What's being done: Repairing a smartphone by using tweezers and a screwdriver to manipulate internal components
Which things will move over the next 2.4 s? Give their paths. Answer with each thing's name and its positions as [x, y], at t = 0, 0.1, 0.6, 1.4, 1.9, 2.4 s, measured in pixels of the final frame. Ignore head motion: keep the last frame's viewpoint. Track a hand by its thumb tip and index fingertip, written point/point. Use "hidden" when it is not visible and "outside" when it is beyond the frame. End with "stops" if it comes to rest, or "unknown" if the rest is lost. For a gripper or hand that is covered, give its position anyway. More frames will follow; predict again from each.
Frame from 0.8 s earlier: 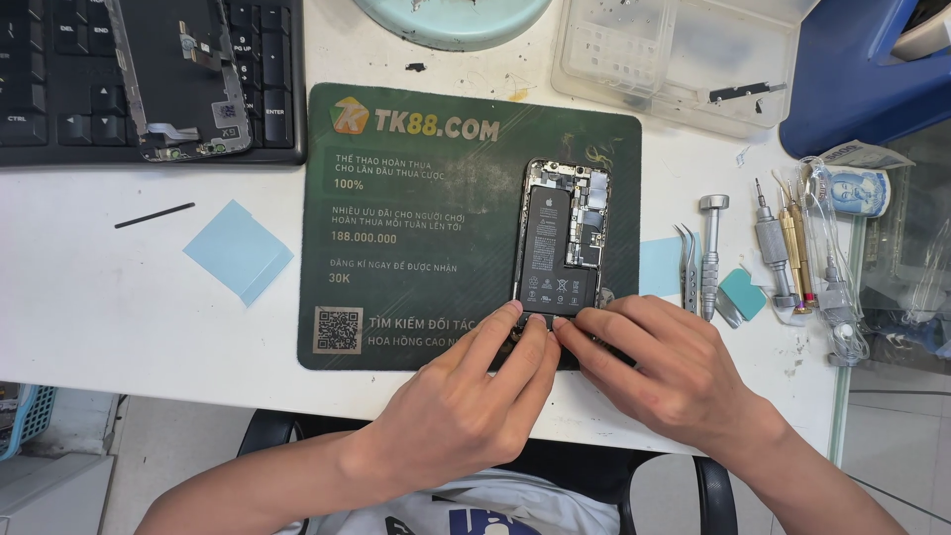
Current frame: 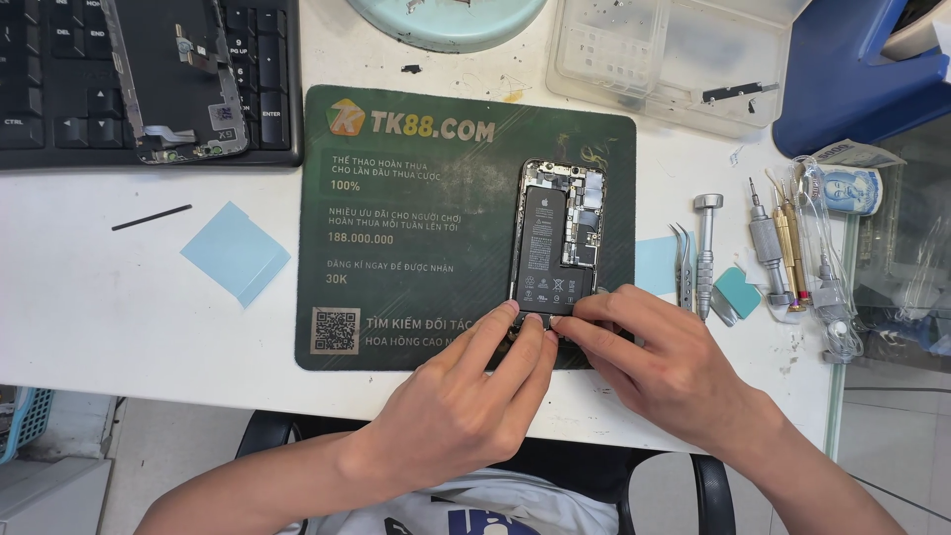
right hand: [580, 331]/[565, 323] [578, 331]/[565, 323] [584, 332]/[567, 323] [592, 335]/[571, 323] [586, 337]/[570, 318] [599, 351]/[585, 333]

